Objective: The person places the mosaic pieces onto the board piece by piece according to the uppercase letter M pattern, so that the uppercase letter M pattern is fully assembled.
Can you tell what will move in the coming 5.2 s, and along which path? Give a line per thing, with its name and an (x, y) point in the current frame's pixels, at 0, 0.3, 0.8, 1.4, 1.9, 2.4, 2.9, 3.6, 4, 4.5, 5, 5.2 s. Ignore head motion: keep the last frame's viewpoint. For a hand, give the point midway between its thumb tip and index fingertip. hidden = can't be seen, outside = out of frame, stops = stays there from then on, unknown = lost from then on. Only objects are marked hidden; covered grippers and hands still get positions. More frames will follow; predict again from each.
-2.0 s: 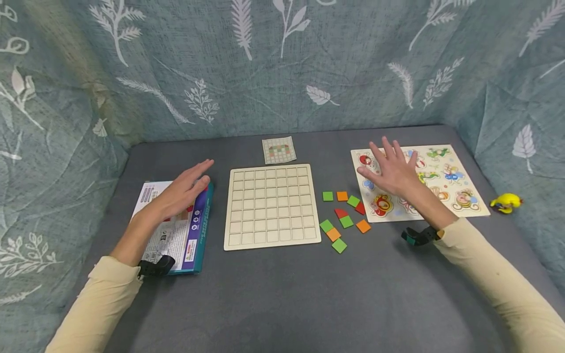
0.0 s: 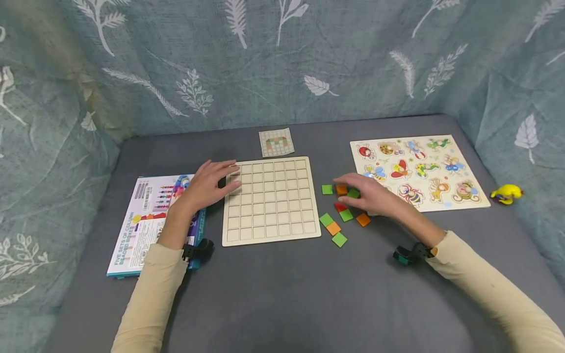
left hand: (231, 178) (232, 182) (231, 192) (233, 191) (238, 190) (236, 191) (235, 194) stops

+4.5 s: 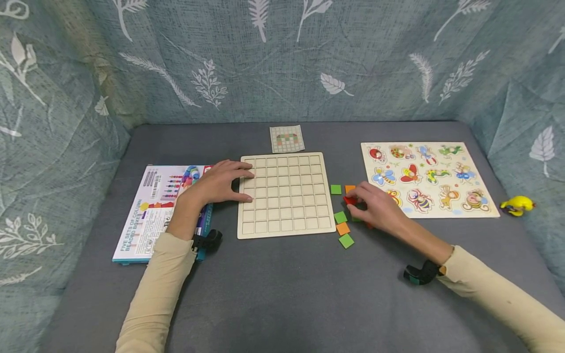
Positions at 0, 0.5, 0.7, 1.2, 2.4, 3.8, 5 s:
red quarter-circle tile: (350, 201) (348, 198) (347, 198) (346, 195) (317, 185) (261, 184) (260, 183)
right hand: (334, 202) (332, 201) (331, 201) (331, 197) (306, 187) (252, 185) (251, 184)

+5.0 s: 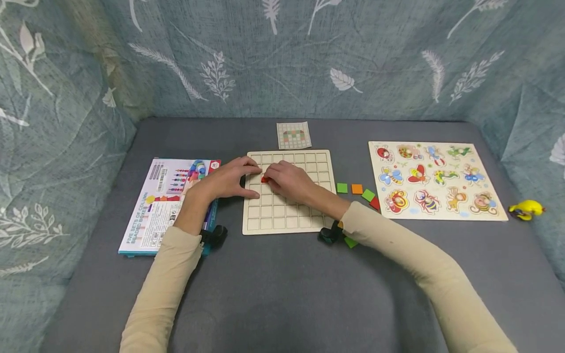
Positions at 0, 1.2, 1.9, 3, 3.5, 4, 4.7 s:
right hand: (257, 180) (284, 192) (338, 201) (352, 191) (349, 193) (349, 195) (348, 197)

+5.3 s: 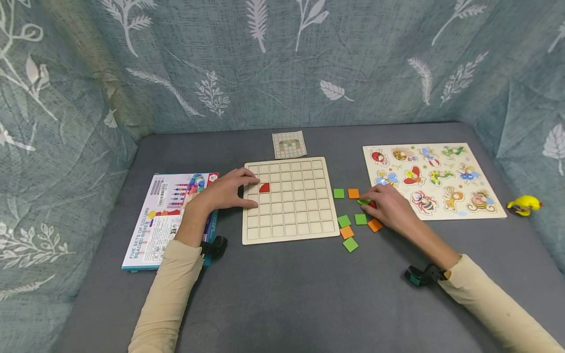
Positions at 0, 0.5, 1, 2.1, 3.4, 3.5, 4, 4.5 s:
green square tile: (363, 203) (363, 203) (348, 199) (278, 200) (263, 198) stops
right hand: (347, 203) (348, 202) (335, 199) (265, 201) (253, 201) (253, 202) (269, 217) (337, 205)

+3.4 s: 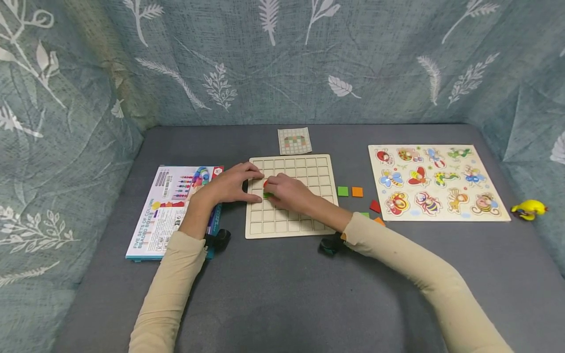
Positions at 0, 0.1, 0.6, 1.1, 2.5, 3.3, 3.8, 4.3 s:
orange square tile: (358, 192) (358, 192) (358, 192) (358, 192) (358, 183) (321, 188) (270, 203) (266, 203)
right hand: (257, 196) (257, 198) (273, 213) (342, 203) (346, 186) (307, 192) (262, 205) (255, 206)

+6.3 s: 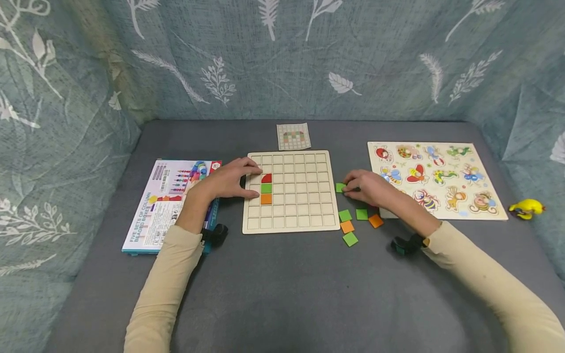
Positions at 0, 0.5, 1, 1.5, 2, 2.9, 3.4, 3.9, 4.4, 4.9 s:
green square tile: (341, 187) (340, 187) (341, 187) (296, 181) (278, 179) stops
right hand: (332, 195) (331, 194) (330, 191) (288, 184) (268, 180) (267, 182) stops

